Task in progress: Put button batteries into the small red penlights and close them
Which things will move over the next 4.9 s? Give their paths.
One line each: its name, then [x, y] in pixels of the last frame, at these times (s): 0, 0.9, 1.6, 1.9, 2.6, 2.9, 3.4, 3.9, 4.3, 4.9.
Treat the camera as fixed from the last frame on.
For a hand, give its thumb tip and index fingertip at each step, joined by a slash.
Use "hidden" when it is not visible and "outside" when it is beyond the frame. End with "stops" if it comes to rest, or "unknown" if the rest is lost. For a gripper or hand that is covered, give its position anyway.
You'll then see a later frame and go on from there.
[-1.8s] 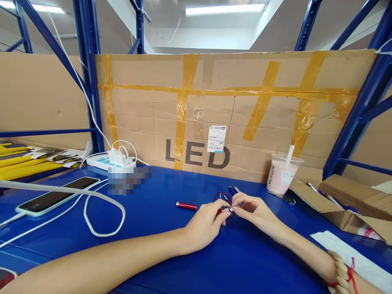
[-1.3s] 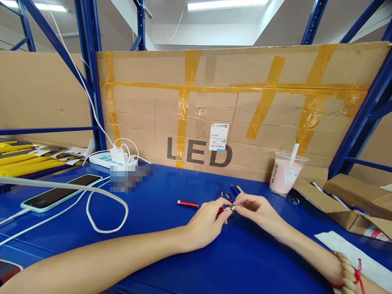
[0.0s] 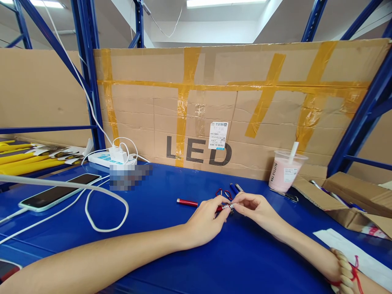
silver button batteries: [232, 206] [232, 206] [232, 205] [236, 207] [237, 199] [234, 199] [235, 202] [237, 209] [233, 210] hidden
left hand: [231, 208]/[233, 209] [231, 208]/[233, 210] [229, 206]/[233, 210] [231, 206]/[231, 211] [232, 204]/[232, 207] [232, 206]/[232, 207] [231, 206]/[232, 207] [233, 212]/[229, 217] [230, 214]/[234, 216] [227, 204]/[230, 205]
right hand: [233, 205]/[231, 207] [232, 205]/[232, 209] [234, 204]/[233, 207] [236, 204]/[237, 208] [238, 198]/[237, 200] [237, 198]/[235, 200] [236, 200]/[235, 201] [237, 211]/[238, 213] [233, 214]/[237, 216] [233, 205]/[232, 201]

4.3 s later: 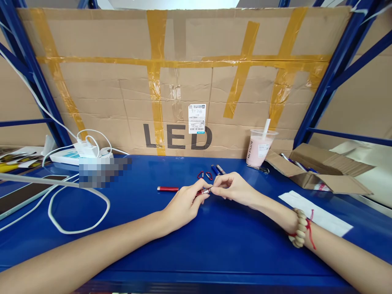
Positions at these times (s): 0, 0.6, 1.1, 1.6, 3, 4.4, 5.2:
left hand: [207, 193]/[210, 194] [204, 185]/[207, 185] [205, 186]/[209, 191] [206, 189]/[211, 194] [206, 193]/[208, 197] [207, 195]/[210, 194] [208, 195]/[211, 194]
right hand: [209, 192]/[214, 194] [209, 185]/[209, 181] [211, 185]/[208, 185] [211, 188]/[210, 189] [209, 191]/[212, 192] [208, 193]/[213, 194] [209, 195]/[216, 196]

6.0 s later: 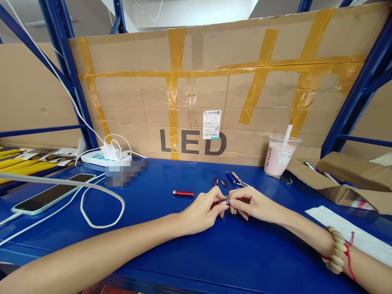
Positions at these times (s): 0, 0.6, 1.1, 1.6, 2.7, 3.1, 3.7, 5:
small red penlight: [219, 203] [217, 200] [214, 194] [215, 194] [214, 191] [212, 186] [206, 184] [213, 187]
left hand: [226, 203]/[224, 206] [225, 202]/[226, 203] [222, 192]/[224, 193] [224, 193]/[227, 193] [222, 185]/[220, 203] [218, 183]/[216, 198] [217, 186]/[212, 188] [221, 186]/[216, 196]
right hand: [227, 204]/[234, 214] [224, 199]/[236, 214] [228, 193]/[225, 189] [229, 192]/[224, 188] [228, 192]/[225, 189] [227, 194]/[227, 197] [222, 199]/[220, 198] [230, 186]/[220, 182]

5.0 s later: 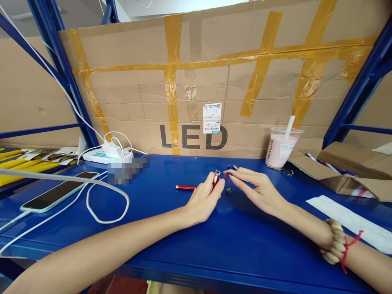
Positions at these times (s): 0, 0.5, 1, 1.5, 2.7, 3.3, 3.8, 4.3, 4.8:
small red penlight: [216, 180] [225, 186] [218, 177] hidden [210, 181] [211, 182] [215, 180] [211, 181] [211, 182]
red carabiner clip: [227, 176] [228, 177] [226, 177] [224, 177] [223, 183] [226, 183] [228, 185] [226, 176] [227, 171]
left hand: [223, 179]/[218, 189] [226, 182]/[229, 199] [220, 174]/[220, 187] unknown
right hand: [233, 180]/[222, 175] [236, 180]/[223, 173] [232, 179]/[220, 170] [231, 179]/[219, 170] [227, 191]/[217, 182] [228, 188]/[219, 190] [226, 189]/[222, 193] [231, 183]/[221, 180] [231, 177]/[222, 172]

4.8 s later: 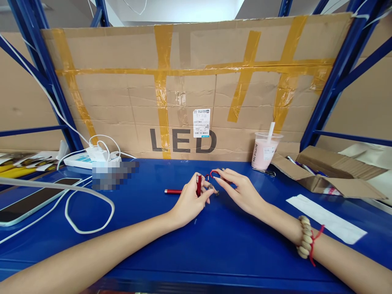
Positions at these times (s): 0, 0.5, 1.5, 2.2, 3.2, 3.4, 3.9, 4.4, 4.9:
small red penlight: [198, 185] [199, 185] [203, 187] [208, 186] [206, 189] [207, 188] [212, 195] [210, 193] [204, 189]
red carabiner clip: [214, 174] [217, 191] stops
left hand: [215, 188]/[205, 187] [216, 189]/[206, 187] [216, 191]/[210, 191] [213, 185]/[212, 193] [213, 187]/[215, 192] [213, 188]/[217, 191] [214, 196]/[219, 198] [212, 192]/[221, 191] [212, 185]/[214, 195]
right hand: [218, 180]/[210, 175] [218, 183]/[211, 178] [217, 185]/[215, 188] [216, 183]/[214, 184] [218, 181]/[218, 182] [216, 185]/[217, 186] [217, 197]/[219, 197] [214, 193]/[217, 197] [220, 186]/[216, 181]

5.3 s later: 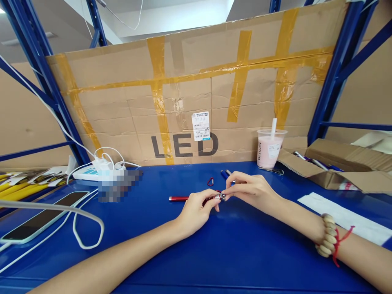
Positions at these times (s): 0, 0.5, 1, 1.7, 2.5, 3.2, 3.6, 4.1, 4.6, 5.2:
left hand: [218, 197]/[224, 204] [217, 200]/[216, 204] [218, 199]/[222, 191] [220, 193]/[223, 201] [223, 203]/[228, 210] [220, 204]/[224, 214] [220, 202]/[229, 200] [218, 195]/[225, 193] [214, 192]/[220, 193] [215, 195]/[219, 200]
right hand: [229, 192]/[224, 196] [222, 195]/[224, 198] [222, 196]/[222, 196] [221, 190]/[224, 191] [224, 201]/[228, 201] [222, 201]/[232, 213] [219, 199]/[232, 212] [220, 193]/[228, 205] [224, 194]/[217, 190] [225, 191]/[220, 194]

